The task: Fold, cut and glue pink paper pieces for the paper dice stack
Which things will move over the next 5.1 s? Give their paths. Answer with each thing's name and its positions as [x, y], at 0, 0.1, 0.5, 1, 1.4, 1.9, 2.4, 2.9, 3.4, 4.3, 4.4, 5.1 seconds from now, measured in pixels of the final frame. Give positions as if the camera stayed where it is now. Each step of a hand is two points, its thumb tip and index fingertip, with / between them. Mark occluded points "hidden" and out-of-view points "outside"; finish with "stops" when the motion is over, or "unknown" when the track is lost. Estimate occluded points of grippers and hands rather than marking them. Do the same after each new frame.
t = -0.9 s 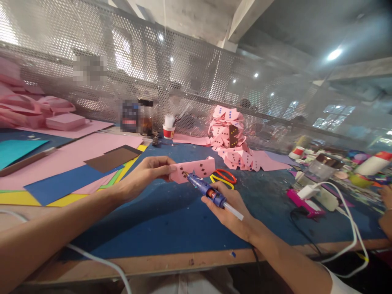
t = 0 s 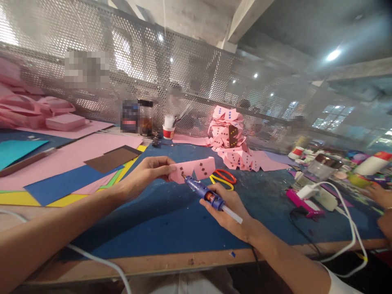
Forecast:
blue hot glue gun: [205, 193] [205, 193] [205, 192] [204, 193] [205, 192] [209, 188] [209, 188] [206, 193] [205, 194] [208, 192] [209, 190] [243, 182]
pink dotted paper piece: [192, 169] [192, 169] [192, 169] [192, 169] [192, 170] [192, 169] [192, 169] [191, 168] [191, 168] [192, 168] [192, 168] [187, 162]
left hand: [179, 168]/[177, 174] [179, 168]/[177, 174] [178, 168]/[177, 174] [179, 169]/[177, 175] [179, 169]/[178, 174] [178, 168]/[176, 174] [178, 168]/[176, 174] [177, 166]/[176, 172] [177, 167]/[177, 172] [177, 166]/[177, 173] [177, 167]/[177, 173] [173, 162]/[172, 167]
right hand: [203, 204]/[205, 195] [203, 204]/[204, 194] [203, 203]/[205, 195] [204, 203]/[205, 194] [204, 203]/[205, 194] [206, 198]/[209, 193] [206, 199]/[208, 193] [205, 204]/[207, 195] [206, 206]/[206, 195] [206, 202]/[207, 195] [206, 201]/[208, 194] [244, 187]/[247, 180]

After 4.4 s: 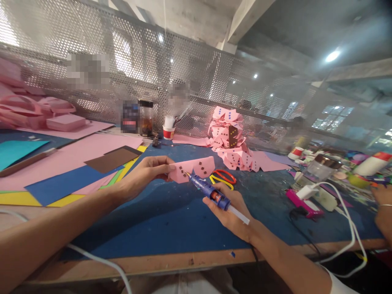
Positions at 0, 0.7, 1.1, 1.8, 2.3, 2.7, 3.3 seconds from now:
blue hot glue gun: [209, 190] [243, 182] [246, 192] stops
pink dotted paper piece: [192, 168] [188, 162] [188, 163] [196, 178] [198, 183] [196, 180] [187, 183]
left hand: [178, 167]/[177, 173] [173, 162]/[172, 167] [173, 162]/[172, 168] [177, 177]/[181, 179] [178, 183]/[183, 184] [181, 178]/[179, 180] [178, 172]/[177, 174]
right hand: [206, 201]/[208, 194] [244, 188]/[247, 180] [250, 198]/[251, 192] [236, 166]/[229, 160] [217, 160]/[214, 161] [221, 154]/[216, 157] [206, 176]/[206, 179]

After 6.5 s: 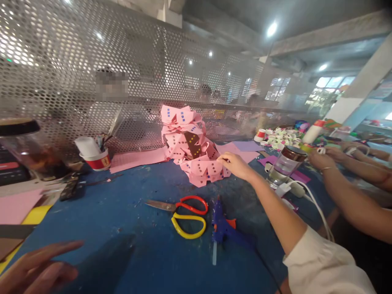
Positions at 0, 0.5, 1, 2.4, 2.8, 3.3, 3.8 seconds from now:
right hand: [219, 161]/[217, 164] [219, 163]/[217, 164] [219, 157]/[217, 156] [193, 200]/[189, 192] [192, 201]/[189, 192] [191, 203]/[188, 194] [193, 207]/[189, 197]

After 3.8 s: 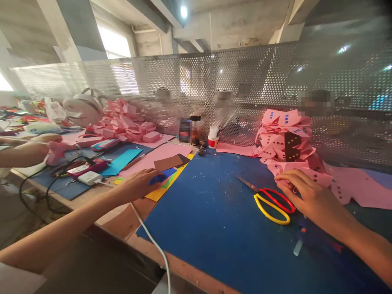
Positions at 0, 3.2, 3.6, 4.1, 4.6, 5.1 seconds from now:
plain pink paper sheet: [150, 161] [159, 173] [160, 173] [160, 171] [156, 171] [156, 168]
left hand: [161, 182]/[165, 175] [165, 179]/[165, 175] [164, 178]/[169, 173] [165, 171]/[163, 171] [153, 165]/[160, 158] [159, 157]/[157, 158]
right hand: [283, 186]/[277, 182] [282, 188]/[277, 187] [283, 188]/[278, 187] [283, 188]/[279, 187] [283, 188]/[278, 188] [286, 188]/[279, 191]

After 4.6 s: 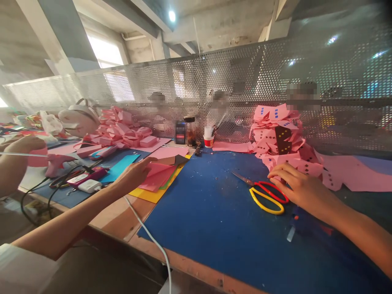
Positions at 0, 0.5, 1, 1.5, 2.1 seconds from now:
plain pink paper sheet: [156, 175] [155, 171] [151, 163] [147, 150] [159, 139]
left hand: [150, 168]/[157, 162] [155, 160]/[153, 162] [146, 141]/[147, 140] [131, 119]/[130, 120] [142, 104]/[143, 107]

